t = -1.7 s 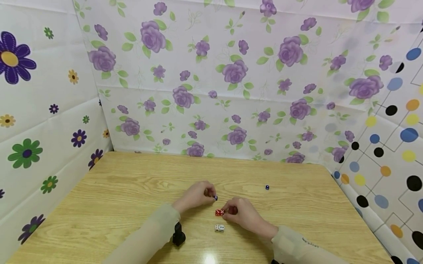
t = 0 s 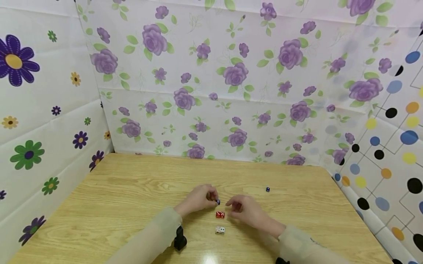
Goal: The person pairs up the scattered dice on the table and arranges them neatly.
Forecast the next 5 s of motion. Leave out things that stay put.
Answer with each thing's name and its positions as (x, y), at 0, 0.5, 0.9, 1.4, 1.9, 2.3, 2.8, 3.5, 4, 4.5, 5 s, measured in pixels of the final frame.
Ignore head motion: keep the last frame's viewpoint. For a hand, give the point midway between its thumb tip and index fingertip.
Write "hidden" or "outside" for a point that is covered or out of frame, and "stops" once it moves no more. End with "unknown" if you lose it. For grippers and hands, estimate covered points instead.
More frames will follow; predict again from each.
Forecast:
blue die: (268, 189) (268, 189) (268, 189) (268, 189) (262, 190) (253, 192) (242, 196) (230, 200) (225, 201) stops
right hand: (226, 207) (252, 182) (262, 184) (264, 188) (259, 189) (250, 191) (239, 195) (228, 199) (223, 200) stops

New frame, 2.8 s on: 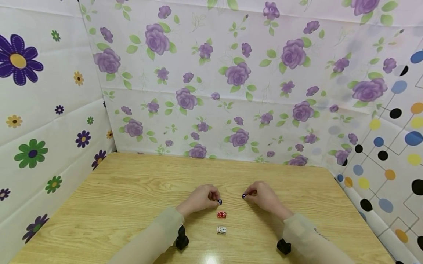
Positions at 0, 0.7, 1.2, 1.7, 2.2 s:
blue die: (244, 196) (232, 200) (227, 201) stops
right hand: (241, 195) (230, 199) (225, 200) stops

